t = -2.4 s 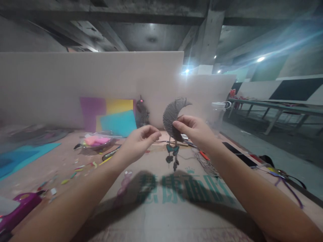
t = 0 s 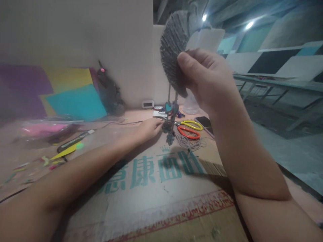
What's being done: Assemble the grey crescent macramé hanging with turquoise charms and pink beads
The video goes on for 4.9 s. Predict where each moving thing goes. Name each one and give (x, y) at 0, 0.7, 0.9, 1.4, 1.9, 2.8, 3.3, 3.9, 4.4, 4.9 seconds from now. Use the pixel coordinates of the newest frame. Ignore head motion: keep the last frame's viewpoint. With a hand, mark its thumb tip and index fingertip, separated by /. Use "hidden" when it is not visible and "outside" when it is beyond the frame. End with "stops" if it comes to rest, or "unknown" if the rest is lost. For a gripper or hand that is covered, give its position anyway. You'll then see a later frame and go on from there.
grey crescent macramé hanging with turquoise charms: (174, 52) (165, 62) (164, 63) (147, 103) (161, 115) (159, 53) (162, 51) (154, 52) (127, 91) (129, 103)
right hand: (177, 54)/(183, 71) (171, 57)/(178, 71) (171, 59)/(178, 73) (148, 95)/(148, 102) (162, 107)/(159, 110) (162, 49)/(157, 55) (164, 50)/(159, 57) (157, 51)/(147, 60) (130, 96)/(138, 106) (132, 114)/(137, 117)

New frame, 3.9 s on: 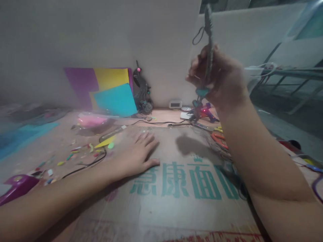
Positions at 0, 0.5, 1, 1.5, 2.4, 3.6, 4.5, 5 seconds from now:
grey crescent macramé hanging with turquoise charms: (209, 50) (175, 97) (175, 110) (185, 122) (190, 119) (163, 97) (164, 102) (169, 112)
left hand: (161, 169)/(163, 152) (148, 108)/(151, 112) (172, 126)/(169, 134) (174, 141)/(169, 135) (171, 135)/(163, 136) (158, 114)/(155, 114) (159, 114)/(156, 117) (162, 119)/(160, 122)
right hand: (210, 50)/(201, 61) (180, 103)/(182, 114) (179, 123)/(180, 125) (184, 126)/(188, 130) (189, 124)/(189, 127) (181, 134)/(177, 125) (181, 132)/(178, 124) (189, 122)/(183, 129)

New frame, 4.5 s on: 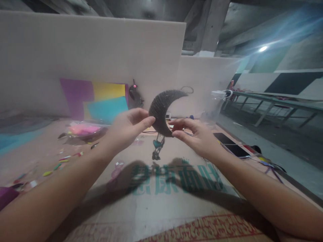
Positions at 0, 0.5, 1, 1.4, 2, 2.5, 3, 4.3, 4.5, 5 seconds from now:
grey crescent macramé hanging with turquoise charms: (158, 112) (162, 119) (167, 123) (169, 125) (162, 132) (160, 132) (160, 132) (165, 121) (170, 124) (170, 124)
left hand: (156, 120)/(152, 122) (157, 123)/(155, 127) (164, 131)/(162, 133) (163, 132)/(161, 135) (144, 129)/(150, 127) (138, 126)/(149, 127) (139, 126)/(150, 125) (164, 131)/(160, 132) (169, 137)/(164, 137) (169, 135)/(166, 138)
right hand: (171, 133)/(169, 127) (176, 126)/(172, 132) (187, 114)/(179, 114) (207, 100)/(191, 103) (190, 132)/(191, 114) (190, 137)/(187, 136) (189, 136)/(181, 134) (175, 128)/(172, 130) (173, 133)/(174, 138) (172, 133)/(175, 140)

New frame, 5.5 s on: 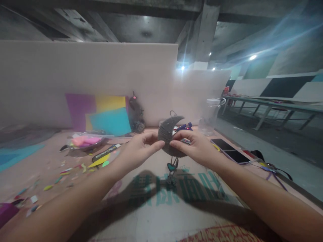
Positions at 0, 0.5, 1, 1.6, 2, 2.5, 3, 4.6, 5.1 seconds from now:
grey crescent macramé hanging with turquoise charms: (166, 134) (163, 139) (164, 138) (162, 139) (164, 137) (167, 132) (165, 133) (150, 126) (147, 149)
left hand: (164, 143)/(163, 144) (161, 141)/(160, 131) (157, 143)/(161, 142) (155, 133)/(154, 131) (157, 142)/(162, 139) (137, 120)/(138, 129) (164, 142)/(163, 141) (154, 129)/(153, 136) (119, 105)/(124, 116)
right hand: (170, 142)/(170, 145) (169, 147)/(170, 151) (166, 152)/(166, 152) (168, 147)/(170, 152) (168, 148)/(168, 149) (173, 138)/(172, 138) (170, 140)/(171, 140) (171, 141)/(171, 138) unknown

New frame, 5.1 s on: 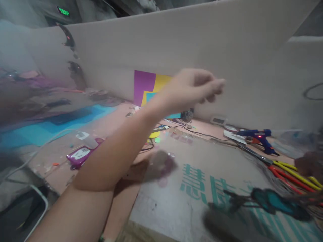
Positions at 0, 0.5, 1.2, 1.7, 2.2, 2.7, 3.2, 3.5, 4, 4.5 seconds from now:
grey crescent macramé hanging with turquoise charms: (226, 147) (202, 155) (221, 181) stops
small clear bag of pink beads: hidden hidden hidden hidden (208, 125) (223, 160) (229, 160) (226, 158) (223, 157) (222, 157)
left hand: (227, 81)/(219, 98) (148, 106)/(148, 107) (143, 111)/(141, 108) (144, 111)/(135, 107) (206, 132)/(203, 126) (210, 158)/(221, 154) (225, 169)/(222, 161) (223, 170)/(220, 165) (220, 166)/(216, 166) (220, 167)/(217, 168)

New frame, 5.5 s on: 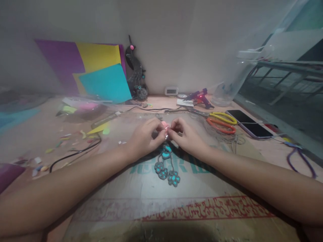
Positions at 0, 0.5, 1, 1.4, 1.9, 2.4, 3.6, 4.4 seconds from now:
small clear bag of pink beads: (166, 128) (170, 129) (166, 128) (166, 131) (167, 133) (167, 133) (159, 122) (162, 128)
left hand: (166, 131)/(164, 134) (168, 137)/(168, 120) (165, 133)/(168, 124) (165, 135)/(165, 133) (167, 137)/(167, 137) (167, 136)/(167, 135) (161, 124)/(162, 126) (165, 133)/(164, 113)
right hand: (167, 130)/(173, 130) (178, 128)/(170, 126) (174, 129)/(167, 125) (173, 134)/(166, 127) (171, 135)/(169, 133) (173, 134)/(170, 127) (179, 119)/(179, 125) (172, 133)/(169, 124)

